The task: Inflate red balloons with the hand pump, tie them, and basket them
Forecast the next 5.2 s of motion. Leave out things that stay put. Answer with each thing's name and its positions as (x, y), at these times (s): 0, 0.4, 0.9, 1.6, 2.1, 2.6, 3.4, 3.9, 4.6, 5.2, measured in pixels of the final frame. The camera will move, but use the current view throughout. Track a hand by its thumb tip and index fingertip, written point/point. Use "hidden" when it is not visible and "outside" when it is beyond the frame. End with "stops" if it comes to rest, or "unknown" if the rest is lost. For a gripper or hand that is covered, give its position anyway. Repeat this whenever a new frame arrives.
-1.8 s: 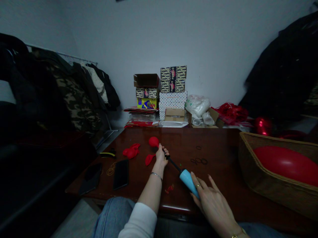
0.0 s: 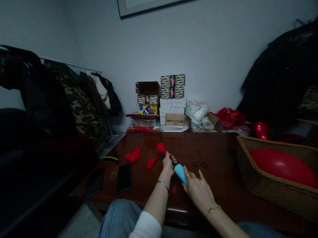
red balloon: (160, 148) (155, 149) (161, 148) (163, 154) (161, 153) (156, 150) (159, 149) (153, 146) (159, 148) (154, 148)
blue and black hand pump: (179, 171) (185, 182) (187, 179) (180, 171) (179, 170) (185, 181) (179, 173) (187, 184) (180, 173) (189, 187)
left hand: (168, 151)/(171, 155) (160, 150)/(163, 154) (167, 151)/(171, 155) (169, 152)/(170, 154) (167, 151)/(169, 153) (162, 149)/(163, 153) (167, 152)/(170, 156) (160, 147)/(162, 152) (167, 151)/(170, 156) (161, 150)/(164, 154)
right hand: (186, 182)/(184, 167) (197, 199)/(191, 180) (196, 194)/(193, 176) (186, 182)/(186, 168) (184, 181)/(185, 167) (195, 199)/(191, 179) (186, 185)/(184, 171) (198, 204)/(194, 183) (186, 185)/(185, 170) (202, 210)/(198, 188)

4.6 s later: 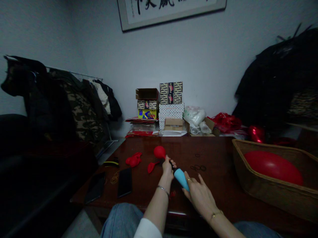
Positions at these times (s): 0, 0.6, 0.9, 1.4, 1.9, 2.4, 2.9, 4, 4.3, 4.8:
blue and black hand pump: (180, 176) (189, 189) (185, 184) (182, 180) (190, 190) (180, 177) (187, 187) (182, 182) (190, 192) (183, 183)
left hand: (167, 155)/(170, 160) (161, 153)/(164, 157) (165, 155)/(169, 160) (166, 156)/(169, 160) (161, 154)/(165, 159) (168, 156)/(170, 162) (164, 154)/(166, 159) (166, 157)/(168, 162) (162, 154)/(165, 159) (166, 156)/(169, 161)
right hand: (186, 187)/(184, 172) (201, 210)/(197, 189) (194, 199)/(191, 181) (189, 194)/(187, 177) (203, 211)/(198, 190) (188, 189)/(185, 174) (198, 204)/(193, 185) (190, 198)/(187, 181) (203, 216)/(199, 192) (191, 198)/(188, 180)

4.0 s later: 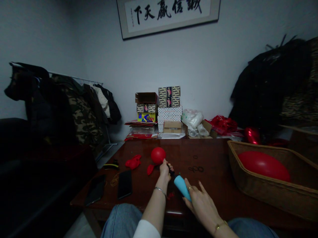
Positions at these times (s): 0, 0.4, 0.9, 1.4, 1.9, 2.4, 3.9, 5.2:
blue and black hand pump: (180, 182) (188, 191) (181, 183) (180, 182) (188, 192) (176, 176) (177, 181) (177, 182)
right hand: (188, 197)/(185, 180) (200, 213)/(195, 191) (189, 196)/(186, 180) (188, 196)/(185, 180) (201, 213)/(195, 191) (183, 188)/(181, 173) (185, 195)/(183, 179) (184, 195)/(183, 177)

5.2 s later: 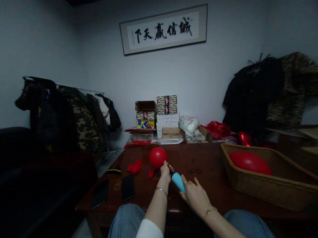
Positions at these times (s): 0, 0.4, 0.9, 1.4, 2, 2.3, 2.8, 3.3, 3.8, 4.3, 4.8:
blue and black hand pump: (177, 180) (185, 190) (188, 191) (177, 180) (190, 194) (188, 192) (177, 181) (186, 194) (179, 186) (177, 186) (189, 196)
right hand: (184, 191)/(182, 176) (197, 208)/(191, 188) (200, 210)/(194, 189) (184, 191)/(182, 176) (203, 215)/(197, 193) (199, 210)/(194, 189) (183, 192)/(181, 176) (199, 211)/(192, 190) (186, 198)/(183, 181) (184, 199)/(182, 183) (202, 218)/(196, 195)

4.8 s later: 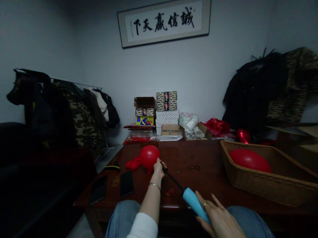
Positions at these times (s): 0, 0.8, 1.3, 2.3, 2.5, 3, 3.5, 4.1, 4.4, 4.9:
red balloon: (150, 157) (156, 157) (150, 159) (147, 161) (147, 159) (148, 159) (151, 160) (147, 160) (149, 159) (151, 160)
blue and black hand pump: (187, 193) (175, 180) (185, 193) (176, 186) (182, 191) (186, 193) (176, 182) (187, 192) (182, 188) (175, 182)
left hand: (159, 157)/(161, 161) (164, 159)/(166, 163) (158, 159)/(161, 163) (158, 161)/(161, 165) (158, 160)/(161, 164) (159, 160)/(162, 164) (163, 161)/(165, 165) (159, 159)/(161, 163) (161, 160)/(163, 164) (163, 162)/(164, 165)
right hand: (201, 215)/(194, 193) (181, 191)/(179, 177) (197, 211)/(191, 191) (184, 199)/(181, 182) (192, 207)/(187, 188) (198, 211)/(193, 191) (184, 194)/(182, 179) (200, 212)/(194, 191) (191, 201)/(187, 185) (182, 194)/(180, 179)

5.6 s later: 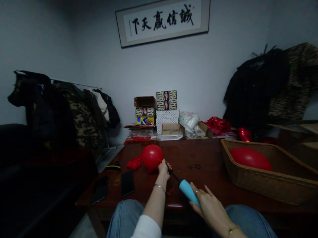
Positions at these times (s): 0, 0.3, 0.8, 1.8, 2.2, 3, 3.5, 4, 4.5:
blue and black hand pump: (184, 186) (178, 178) (184, 188) (177, 180) (188, 192) (178, 179) (182, 186) (187, 190) (179, 181)
right hand: (194, 201)/(190, 184) (186, 189)/(183, 175) (195, 206)/(191, 187) (183, 192)/(182, 178) (199, 211)/(194, 190) (185, 191)/(183, 176) (191, 201)/(188, 184) (197, 206)/(192, 188) (185, 192)/(184, 178)

